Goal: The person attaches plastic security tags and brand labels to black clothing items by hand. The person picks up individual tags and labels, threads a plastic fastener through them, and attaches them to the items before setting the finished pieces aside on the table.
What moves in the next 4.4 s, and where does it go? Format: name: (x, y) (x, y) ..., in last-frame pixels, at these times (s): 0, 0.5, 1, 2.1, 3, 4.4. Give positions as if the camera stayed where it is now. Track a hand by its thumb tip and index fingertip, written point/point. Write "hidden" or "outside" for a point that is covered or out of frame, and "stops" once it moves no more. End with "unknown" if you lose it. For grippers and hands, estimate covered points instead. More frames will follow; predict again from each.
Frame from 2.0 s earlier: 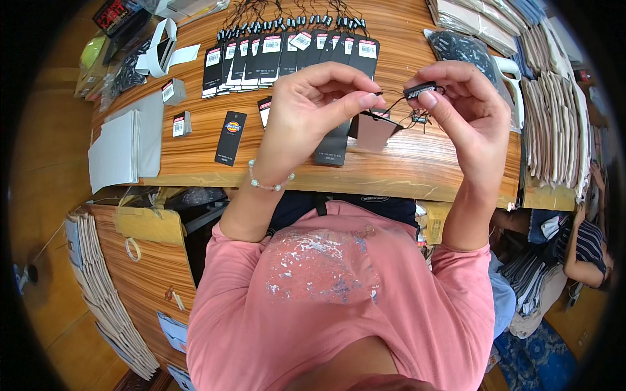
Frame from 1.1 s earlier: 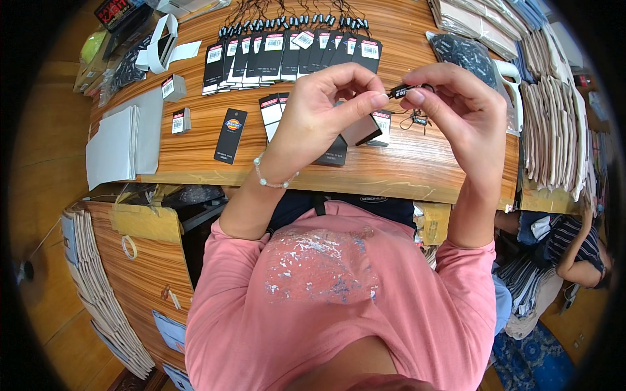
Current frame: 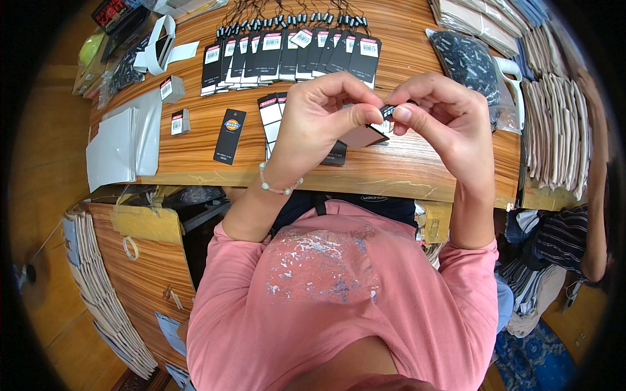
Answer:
black hang tag bundle with string fastener: (366, 135) (364, 134) (360, 132) (370, 135) (383, 141) (364, 135)
left hand: (381, 114)/(378, 103) (380, 107)/(379, 90) (361, 84)/(359, 59) (359, 80)/(372, 86) (373, 83)/(383, 92) (386, 89)/(381, 80)
right hand: (397, 111)/(392, 102) (394, 101)/(389, 90) (410, 88)/(397, 70) (387, 100)/(386, 84) (394, 100)/(397, 90) (405, 107)/(403, 95)

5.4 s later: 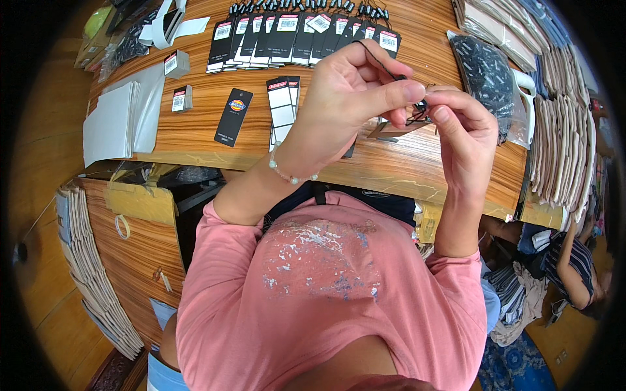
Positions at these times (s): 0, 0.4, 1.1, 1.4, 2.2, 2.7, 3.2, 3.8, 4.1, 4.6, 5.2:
black hang tag bundle with string fastener: (396, 128) (390, 115) (384, 135) (382, 143) (390, 136) (393, 129) (394, 136) (393, 134) (398, 141) (382, 135) (377, 129)
left hand: (412, 89)/(404, 73) (401, 93)/(385, 68) (399, 92)/(396, 73) (401, 103)/(400, 83) (397, 99)/(398, 83) (406, 94)/(408, 87) (409, 101)/(404, 91) (406, 98)/(404, 87) (413, 100)/(410, 93) (413, 105)/(411, 97) (410, 97)/(421, 78)
right hand: (433, 111)/(428, 93) (417, 113)/(413, 93) (419, 109)/(400, 98) (418, 111)/(401, 102) (409, 108)/(395, 104) (421, 111)/(422, 99) (428, 112)/(426, 107) (424, 110)/(421, 100) (428, 112)/(424, 104) (425, 122)/(423, 112) (415, 106)/(404, 92)

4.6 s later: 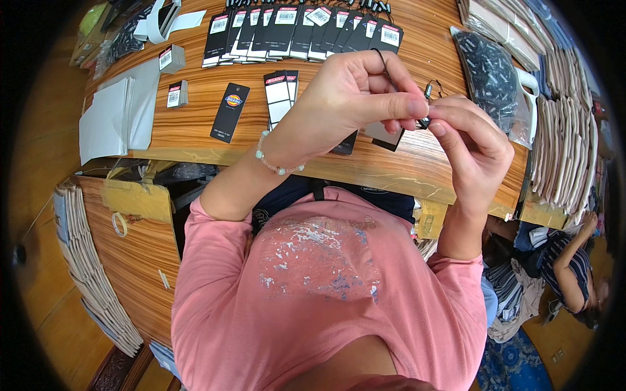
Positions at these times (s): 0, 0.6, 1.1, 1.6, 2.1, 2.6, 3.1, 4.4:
black hang tag bundle with string fastener: (385, 135) (379, 127) (375, 115) (306, 106) (235, 55) (226, 36) (210, 43) (221, 55)
left hand: (419, 104)/(416, 96) (415, 96)/(427, 76) (395, 96)/(402, 52) (330, 113)/(323, 61) (239, 27)/(236, 17) (224, 11)/(230, 6) (227, 22)/(215, 11) (237, 21)/(232, 11)
right hand: (430, 122)/(428, 112) (420, 105)/(408, 90) (445, 44)/(418, 32) outside outside outside outside outside

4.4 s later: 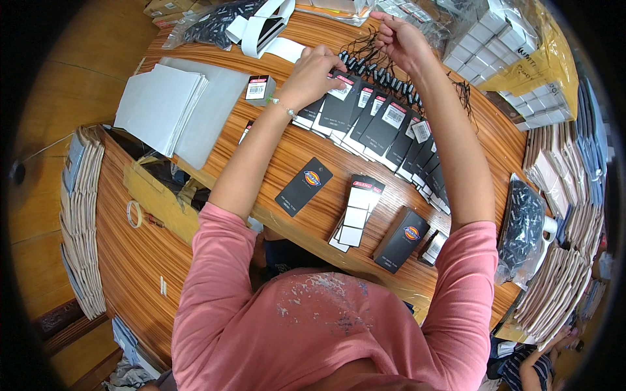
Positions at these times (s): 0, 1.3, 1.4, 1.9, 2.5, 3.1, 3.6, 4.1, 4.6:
black Dickies logo hang tag: (303, 186) (303, 186) (305, 185) (303, 175) (368, 216) (419, 259) (419, 266) (395, 248) (417, 279)
small barcode label with red stripe: (434, 247) (434, 247) (434, 247) (434, 247) (437, 244) (431, 256) (428, 262) (396, 237) (421, 274)
left hand: (342, 85)/(341, 69) (301, 172)/(293, 163) (308, 179)/(291, 166) (304, 175)/(296, 161) (371, 221)/(370, 168) (422, 255)/(434, 226) (420, 259)/(430, 239) (389, 235)/(393, 213) (415, 268)/(429, 250)
right hand: (385, 18)/(370, 14) (450, 350)/(446, 336) (446, 353)/(442, 341) (459, 352)/(460, 344) (440, 246)/(453, 236) (437, 255)/(458, 240) (436, 259)/(457, 250) (495, 246)/(496, 242) (493, 243)/(493, 244)

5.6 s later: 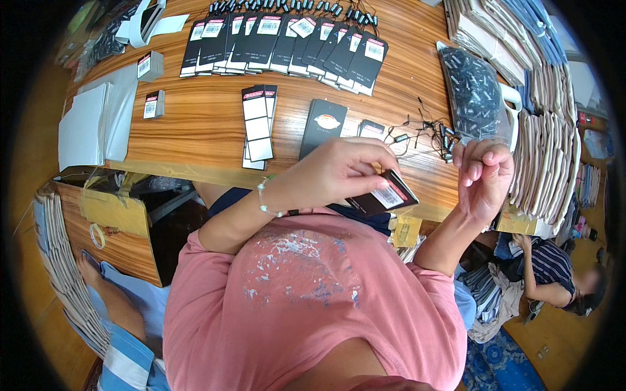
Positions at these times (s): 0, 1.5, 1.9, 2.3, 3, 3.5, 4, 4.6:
black Dickies logo hang tag: (379, 195) (367, 136) (365, 111) (342, 107) (350, 171) (338, 172) (346, 169) (357, 180)
small barcode label with red stripe: (389, 193) (378, 131) (374, 139) (366, 151) (348, 181) (335, 166) hidden hidden
black string fastener with plastic seal: (463, 144) (390, 133) (392, 127) (394, 134) (390, 169) (374, 161) (369, 133) (405, 132)
long white label with black and red top: (257, 123) (257, 123) (257, 123) (257, 123) (257, 123) (252, 126) (349, 136) (383, 143)
left hand: (380, 184)/(392, 174) (361, 138)/(373, 118) (356, 146)/(376, 134) (358, 167)/(372, 161) (302, 123)/(299, 87) (254, 102)/(247, 87) (347, 147)/(345, 124) (354, 168)/(365, 151)
right hand: (498, 170)/(487, 161) (388, 131)/(395, 129) (390, 139)/(390, 107) (414, 123)/(407, 122) (446, 179)/(440, 158) (389, 163)/(395, 147) (368, 140)/(389, 127) (386, 148)/(409, 120)

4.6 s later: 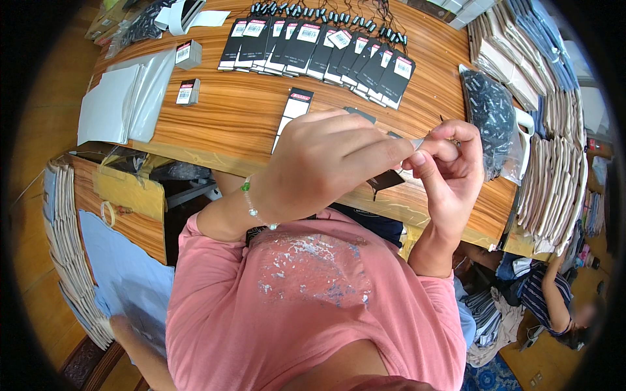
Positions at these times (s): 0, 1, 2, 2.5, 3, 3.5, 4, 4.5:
black Dickies logo hang tag: (385, 180) (398, 173) (381, 162) (382, 129) (376, 131) (377, 153) (376, 155) hidden
black string fastener with plastic seal: (430, 141) (438, 150) (451, 125) (440, 131) (410, 127) (385, 103) (386, 126) (390, 149)
long white label with black and red top: (415, 144) (332, 94) (382, 140) (367, 112) (375, 121) (374, 152) (373, 154) hidden
left hand: (384, 167)/(396, 152) (392, 161)/(399, 156) (399, 170)/(388, 123) (380, 125)/(380, 109) (372, 112)/(381, 93) (381, 114)/(387, 82) (382, 138)/(391, 122) (392, 160)/(398, 144)
right hand: (413, 153)/(435, 130) (454, 141)/(449, 139) (514, 131)/(503, 116) (502, 136)/(500, 115) (437, 123)/(442, 105) (399, 128)/(417, 110) (397, 143)/(420, 124) (394, 174)/(413, 155)

